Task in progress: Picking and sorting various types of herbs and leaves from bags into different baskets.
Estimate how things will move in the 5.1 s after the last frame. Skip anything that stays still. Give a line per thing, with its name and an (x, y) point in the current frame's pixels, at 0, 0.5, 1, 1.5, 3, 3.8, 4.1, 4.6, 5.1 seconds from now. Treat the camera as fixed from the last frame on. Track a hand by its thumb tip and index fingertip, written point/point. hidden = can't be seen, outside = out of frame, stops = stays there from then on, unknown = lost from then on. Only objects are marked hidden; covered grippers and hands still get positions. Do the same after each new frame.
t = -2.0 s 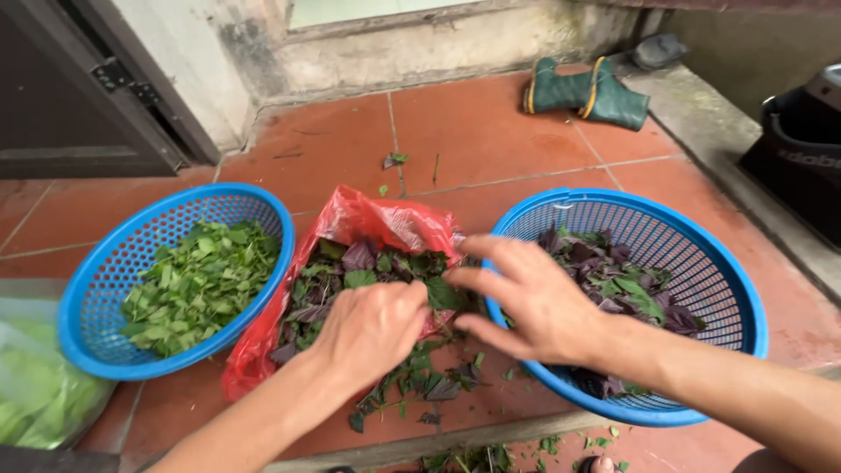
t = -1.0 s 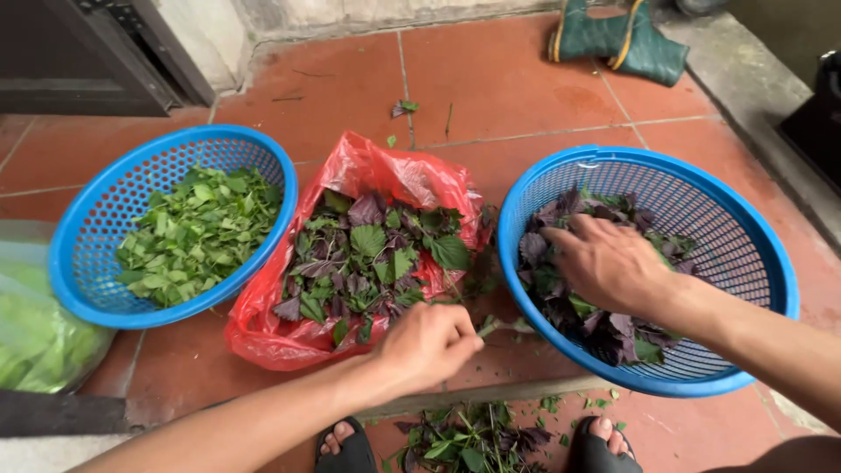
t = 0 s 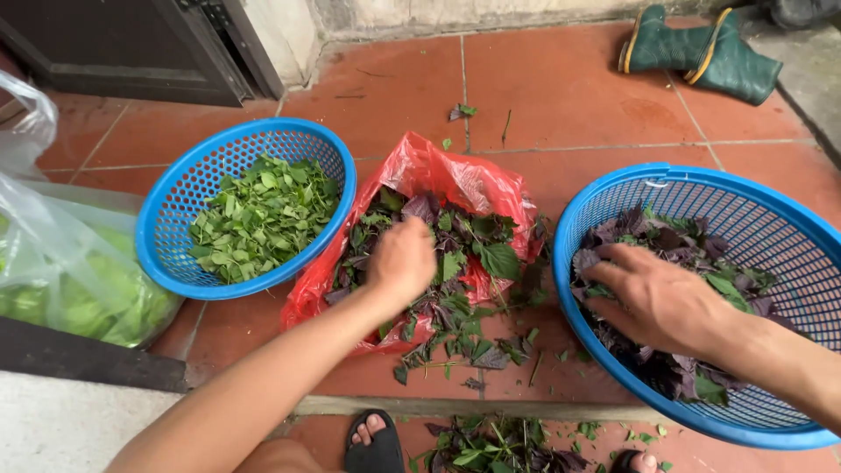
thin-stemmed perilla sprig: hidden (402, 194) (511, 263) (542, 292) (553, 312) hidden hidden hidden hidden
green and purple perilla sprig: (447, 243) (447, 243) (447, 243) (447, 243) (447, 243) (447, 243) (432, 197) (525, 273) (553, 305)
left hand: (414, 239)/(420, 242) (399, 214)/(394, 223) (506, 277)/(513, 265) (533, 294)/(544, 287) (551, 312)/(551, 322) (416, 290)/(411, 274) (411, 216)/(409, 211) (503, 275)/(503, 268) (526, 284)/(520, 286)
right hand: (598, 306)/(590, 271) (580, 320)/(571, 299) (585, 277)/(572, 259) (596, 273)/(588, 271) (582, 284)/(583, 291) (593, 292)/(598, 267) (587, 293)/(593, 271) (563, 291)/(559, 269) (550, 324)/(551, 317)

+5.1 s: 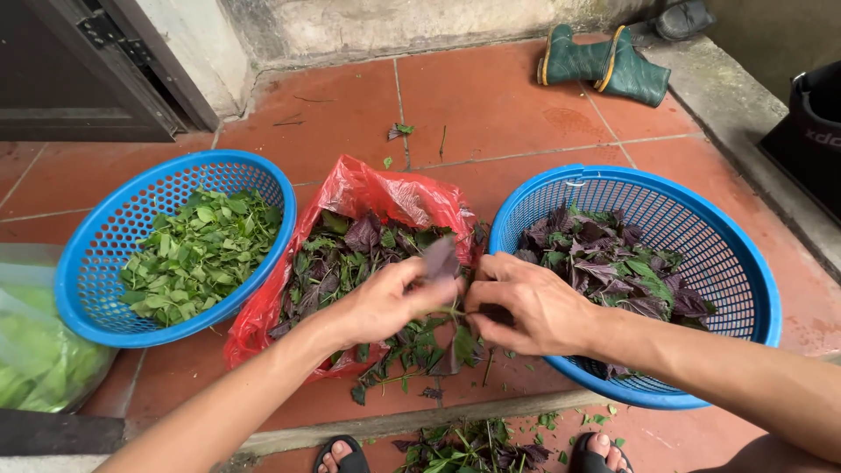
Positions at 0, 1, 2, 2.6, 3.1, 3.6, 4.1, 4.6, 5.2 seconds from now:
green and purple perilla sprig: (453, 305) (441, 295) (452, 303) (459, 287) hidden hidden hidden hidden hidden
large purple perilla sprig: hidden hidden hidden hidden hidden hidden (354, 231) (449, 290) (441, 318)
left hand: (446, 285)/(445, 288) (427, 274)/(432, 278) (444, 285)/(441, 292) (452, 286)/(447, 307) (470, 463)/(491, 448) (375, 296)/(355, 277) (347, 219)/(344, 219) (443, 265)/(441, 256) (437, 281)/(434, 277)
right hand: (473, 320)/(475, 313) (502, 266)/(500, 260) (490, 274)/(486, 281) (474, 286)/(468, 293) (534, 235)/(549, 219) (517, 254)/(518, 246) (511, 264)/(507, 260) (461, 295)/(463, 254) (492, 268)/(488, 277)

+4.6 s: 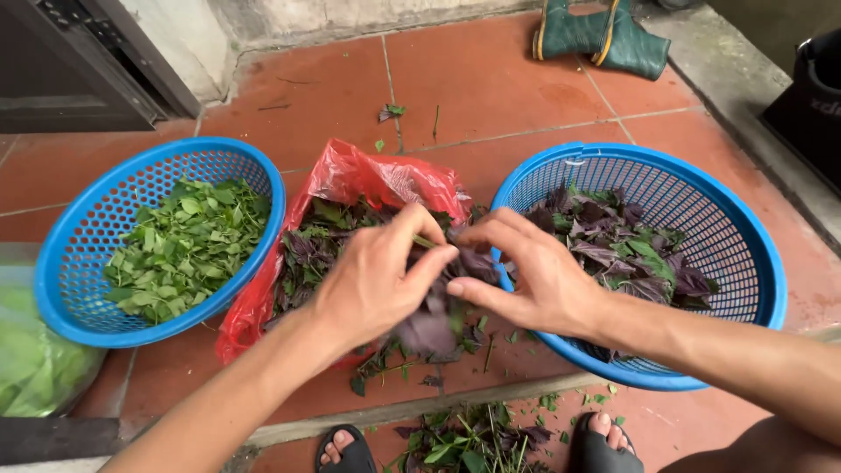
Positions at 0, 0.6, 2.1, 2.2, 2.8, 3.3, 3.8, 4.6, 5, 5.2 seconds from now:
large purple perilla sprig: (444, 282) (436, 311) (430, 253) (435, 247) (442, 248) (447, 261) (454, 261) (467, 291) (476, 309) (474, 308)
left hand: (437, 256)/(435, 247) (432, 273)/(428, 268) (426, 232)/(410, 242) (428, 231)/(413, 242) (424, 231)/(415, 237) (414, 236)/(398, 239) (447, 260)/(434, 260) (432, 301)/(432, 305) (438, 317)/(437, 323) (433, 315)/(436, 321)
right hand: (457, 287)/(458, 244) (489, 258)/(485, 267) (460, 285)/(445, 259) (448, 285)/(442, 272) (477, 260)/(468, 258) (538, 213)/(532, 191) (503, 243)/(500, 243) (498, 275)/(484, 267) (502, 308)/(503, 300) (505, 306)/(509, 297)

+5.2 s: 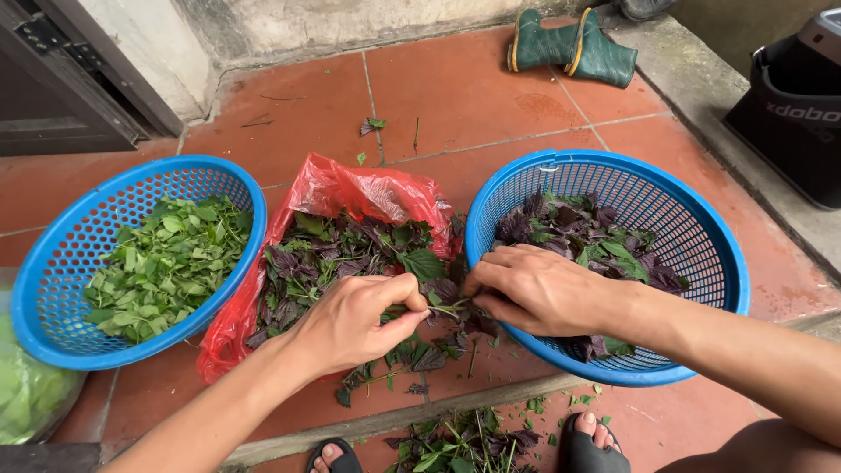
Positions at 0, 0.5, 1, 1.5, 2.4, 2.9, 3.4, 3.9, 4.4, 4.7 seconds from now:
large purple perilla sprig: (451, 306) (458, 294) (460, 307) (464, 318) (461, 305) (462, 309) (455, 301) (459, 301) (462, 279) (452, 419)
left hand: (411, 314)/(414, 320) (414, 304)/(420, 314) (436, 327)/(432, 331) (426, 319)/(425, 328) (411, 314)/(416, 323) (418, 313)/(421, 325) (411, 313)/(407, 323) (413, 322)/(416, 312) (437, 303)/(437, 298) (461, 402)/(449, 396)
right hand: (481, 302)/(484, 294) (540, 239)/(536, 210) (485, 312)/(476, 303) (527, 244)/(524, 234) (496, 296)/(496, 304) (511, 266)/(531, 280) (500, 295)/(473, 288) (497, 306)/(491, 292) (497, 266)/(499, 260) (548, 212)/(563, 202)

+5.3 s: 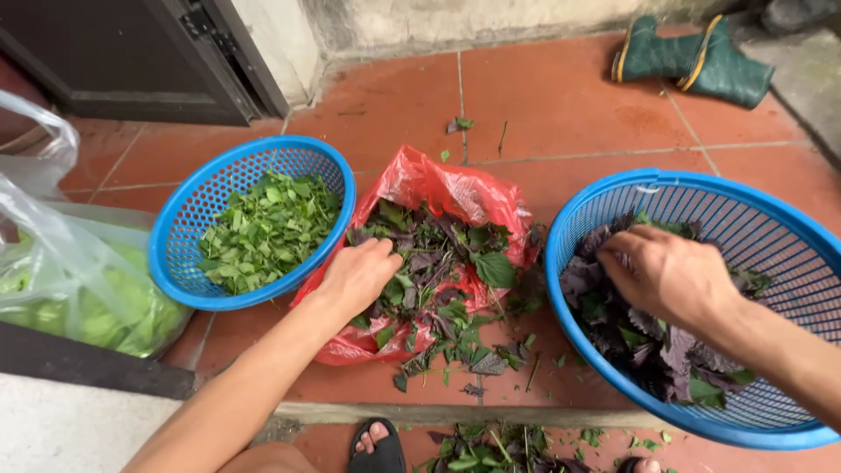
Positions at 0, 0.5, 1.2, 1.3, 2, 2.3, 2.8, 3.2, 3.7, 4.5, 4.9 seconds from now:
green leafy stem: hidden (406, 225) (545, 299) (549, 303) (534, 307) (540, 347) hidden hidden hidden hidden hidden
small purple perilla sprig: hidden hidden hidden hidden hidden hidden hidden (443, 261) (499, 288) (557, 375) (532, 374)
left hand: (381, 268)/(386, 267) (398, 218)/(393, 209) (507, 273)/(505, 266) (511, 277)/(507, 276) (505, 310)/(498, 308) (521, 361)/(508, 363) (453, 309)/(446, 320) (415, 255)/(413, 265) (482, 271)/(480, 264) (541, 404)/(532, 404) (519, 366)/(509, 362)
right hand: (611, 257)/(616, 245) (589, 293)/(585, 279) (559, 323)/(559, 326) (556, 340)/(534, 321) (569, 322)/(574, 323) (558, 342)/(571, 335) (633, 293)/(642, 250) (612, 284)/(611, 258) (563, 299)/(559, 285) (603, 294)/(605, 288) (587, 331)/(573, 289)

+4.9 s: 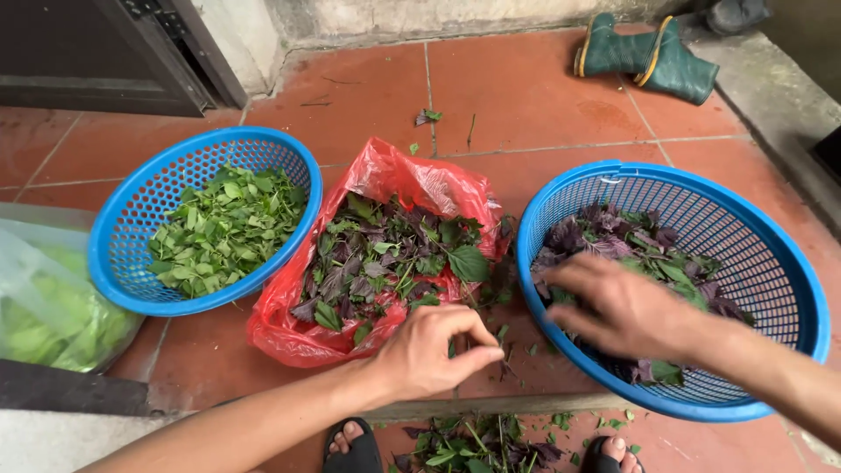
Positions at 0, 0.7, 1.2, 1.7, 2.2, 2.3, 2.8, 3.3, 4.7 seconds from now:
broad green perilla leaf: (468, 263) (468, 263) (475, 254) (514, 287) hidden hidden hidden hidden hidden
left hand: (493, 354)/(483, 351) (460, 347)/(471, 331) (445, 255)/(442, 250) (500, 290)/(503, 295) (525, 446)/(486, 418) (494, 378)/(468, 368) (320, 295)/(359, 254) (406, 288)/(398, 287) (487, 282)/(498, 272)
right hand: (557, 317)/(542, 276) (594, 290)/(595, 240) (560, 294)/(558, 271) (523, 297)/(530, 290) (618, 267)/(625, 211) (595, 282)/(595, 240) (555, 304)/(549, 279) (553, 309)/(546, 292) (496, 344)/(494, 278)

